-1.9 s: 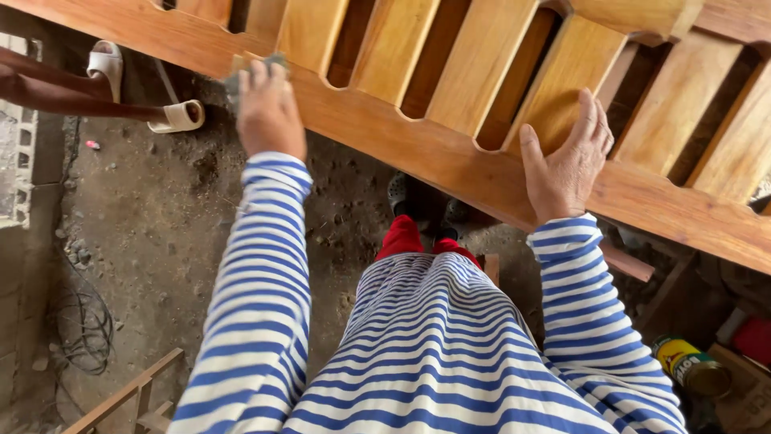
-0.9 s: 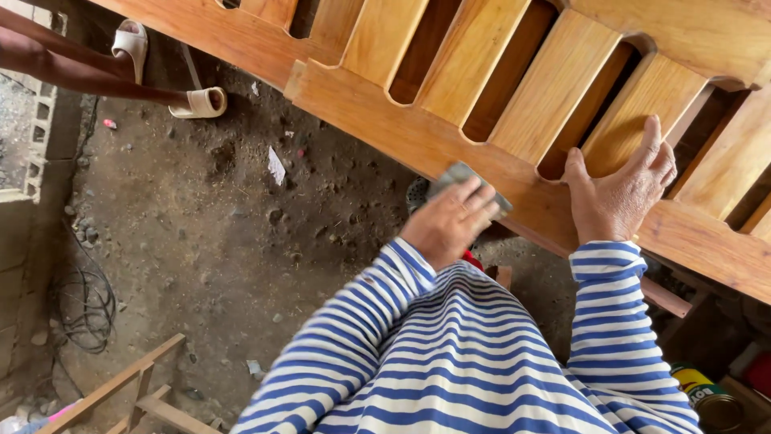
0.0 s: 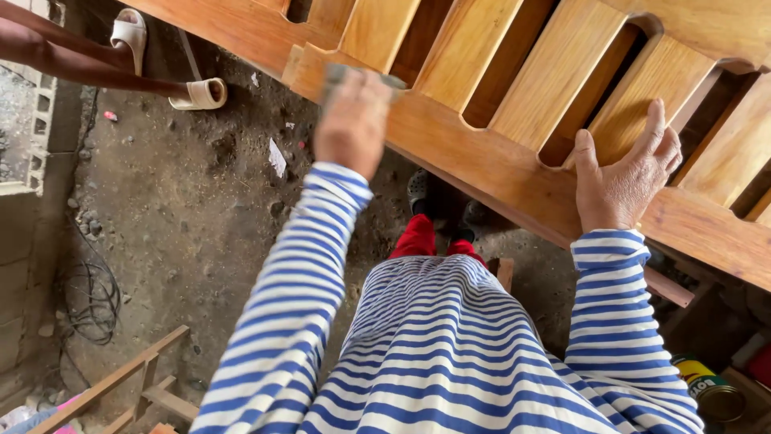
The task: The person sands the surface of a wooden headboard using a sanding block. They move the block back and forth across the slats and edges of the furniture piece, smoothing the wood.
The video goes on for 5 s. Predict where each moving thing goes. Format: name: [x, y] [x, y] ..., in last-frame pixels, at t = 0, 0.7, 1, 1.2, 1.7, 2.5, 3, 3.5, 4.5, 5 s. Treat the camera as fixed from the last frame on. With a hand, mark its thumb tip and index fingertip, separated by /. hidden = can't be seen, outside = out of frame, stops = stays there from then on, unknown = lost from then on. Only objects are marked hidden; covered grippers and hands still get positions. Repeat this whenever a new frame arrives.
gray sandpaper-wrapped sanding block: [359, 86] [599, 215] [452, 136] [369, 95] [515, 202] [506, 180] [391, 110] [363, 102] [411, 136] [336, 93]
left hand: [379, 96]/[386, 79] [605, 253]/[628, 242] [466, 160]/[479, 140] [389, 103]/[385, 92] [498, 180]/[509, 172] [312, 47]/[303, 23] [314, 42]/[309, 17] [318, 41]/[310, 19] [307, 50]/[314, 32] [312, 49]/[322, 33]
right hand: [583, 135]/[658, 101] [713, 262]/[735, 243] [719, 266]/[727, 251] [663, 238]/[667, 229] [529, 205]/[528, 182] [493, 213]/[486, 186] [387, 137]/[376, 114] [365, 126]/[350, 110] [413, 163]/[398, 146] [343, 120]/[326, 105]

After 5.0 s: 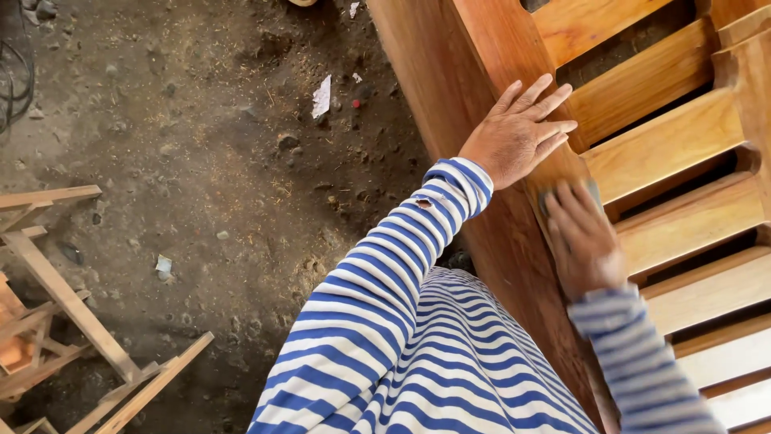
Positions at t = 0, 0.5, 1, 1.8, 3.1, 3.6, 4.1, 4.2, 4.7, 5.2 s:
gray sandpaper-wrapped sanding block: [569, 200] [573, 196] [571, 194] [624, 378] [630, 349] [623, 320] [659, 419] [650, 403] [613, 295] [601, 245]
left hand: [562, 137]/[573, 125] [565, 138]/[576, 126] [564, 134]/[575, 127] [567, 141]/[580, 106] unknown
right hand: [553, 223]/[548, 199] [555, 217]/[551, 195] [548, 217]/[545, 193] [607, 389]/[612, 369] [609, 364]/[611, 340] [603, 335]/[606, 315] [641, 426]/[648, 410] [627, 408]/[636, 391] [589, 312]/[593, 289] [580, 265]/[581, 243]

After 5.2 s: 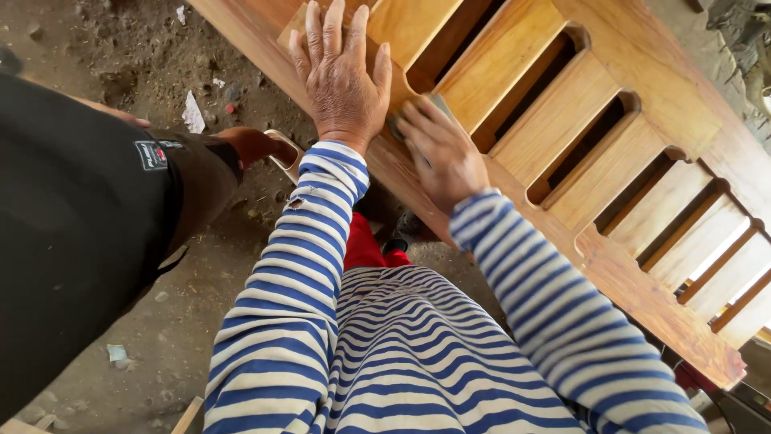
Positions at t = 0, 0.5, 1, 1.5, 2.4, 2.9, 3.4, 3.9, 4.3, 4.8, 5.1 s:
gray sandpaper-wrapped sanding block: [420, 118] [487, 216] [363, 39] [384, 90] [569, 263] [545, 287] [521, 273] [483, 201] [491, 208] [539, 258] [425, 135]
left hand: [383, 44]/[363, 11] [382, 45]/outside [322, 24]/outside [300, 10]/outside [487, 189]/[455, 127] [543, 264]/[551, 238] [554, 267]/[549, 259] [487, 225]/[516, 205] [501, 227]/[522, 212] [543, 277]/[564, 266] [447, 154]/[450, 138]
right hand: [413, 148]/[402, 125] [475, 237]/[471, 215] [339, 88]/[332, 60] [375, 116]/[365, 93] [584, 253]/[572, 263] [572, 279]/[561, 270] [534, 282]/[523, 277] [590, 285]/[594, 276] [570, 272]/[577, 267] [566, 268]/[571, 270] [569, 269]/[573, 273]

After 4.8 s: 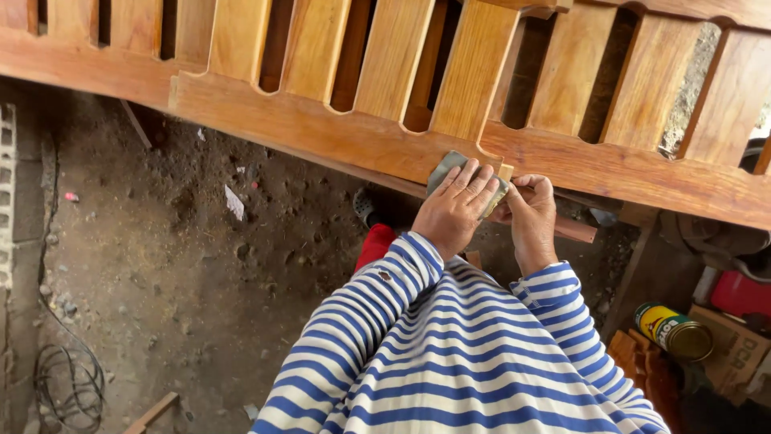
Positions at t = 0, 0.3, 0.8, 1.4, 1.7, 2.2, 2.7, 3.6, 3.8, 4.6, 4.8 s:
gray sandpaper-wrapped sanding block: [465, 183] [289, 126] [424, 173] [381, 146] [240, 101] [324, 136] [257, 120] [298, 126] [423, 165] [480, 172] [498, 173]
left hand: [480, 201]/[492, 180] [320, 132]/[314, 118] [443, 201]/[452, 169] [408, 159]/[407, 139] [272, 110]/[266, 91] [335, 158]/[346, 142] [285, 142]/[282, 117] [315, 162]/[329, 145] [432, 200]/[444, 190] [478, 209]/[505, 194] [502, 207]/[523, 193]
right hand: [509, 183]/[519, 182] [508, 181]/[519, 184] [473, 142]/[485, 122] [457, 108]/[477, 79] [460, 103]/[476, 77] [453, 99]/[472, 74] [456, 96]/[472, 74] [462, 107]/[489, 70] [466, 109]/[491, 66] [515, 197]/[504, 198] [541, 205]/[503, 195]

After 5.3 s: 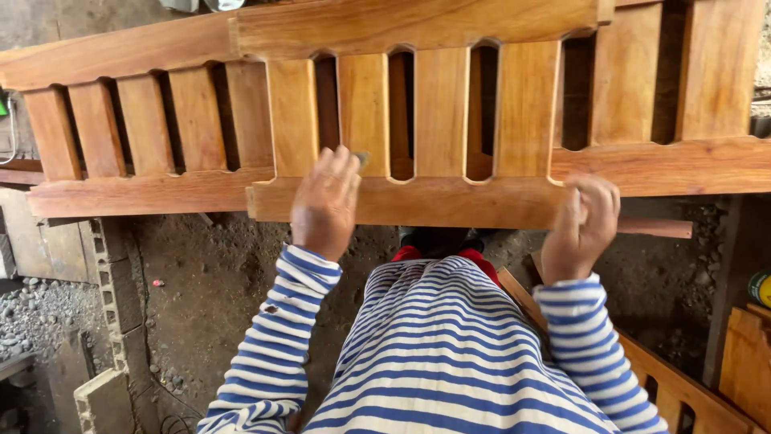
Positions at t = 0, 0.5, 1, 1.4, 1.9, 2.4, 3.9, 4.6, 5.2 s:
gray sandpaper-wrapped sanding block: [347, 163] [351, 78] [349, 100] [373, 174] [362, 111] [360, 96] [377, 170] [402, 148] [378, 116]
left hand: [357, 179]/[358, 158] [382, 92]/[375, 67] [382, 114]/[379, 90] [407, 184]/[409, 164] [387, 120]/[389, 101] [384, 109]/[385, 91] [406, 179]/[409, 158] [338, 158]/[334, 139] [327, 119]/[293, 84]
right hand: [573, 187]/[570, 179] [512, 144]/[528, 119] [511, 146]/[529, 118] [510, 148]/[530, 119] [512, 149]/[535, 120] [507, 152]/[532, 120] [511, 151]/[524, 128] [410, 152]/[408, 135] [381, 139]/[371, 102]

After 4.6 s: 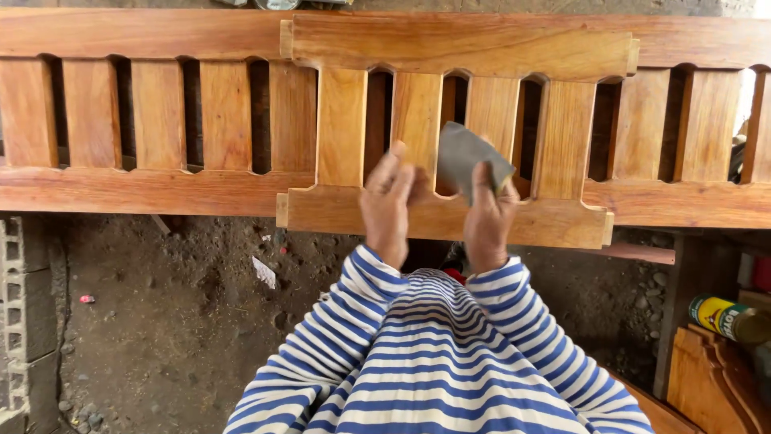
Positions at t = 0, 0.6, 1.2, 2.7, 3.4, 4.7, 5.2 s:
gray sandpaper-wrapped sanding block: [471, 162] [433, 130] [432, 148] [478, 148] [516, 88] [410, 140] [415, 187]
left hand: [406, 165]/[398, 146] [377, 127]/[349, 88] [380, 131]/[348, 87] [366, 131]/[351, 86] stops
right hand: [481, 165]/[478, 149] [432, 152]/[429, 115] [428, 149]/[430, 129] [490, 165]/[456, 135] [513, 103]/[503, 73] [416, 159]/[401, 126] [421, 196]/[407, 170]

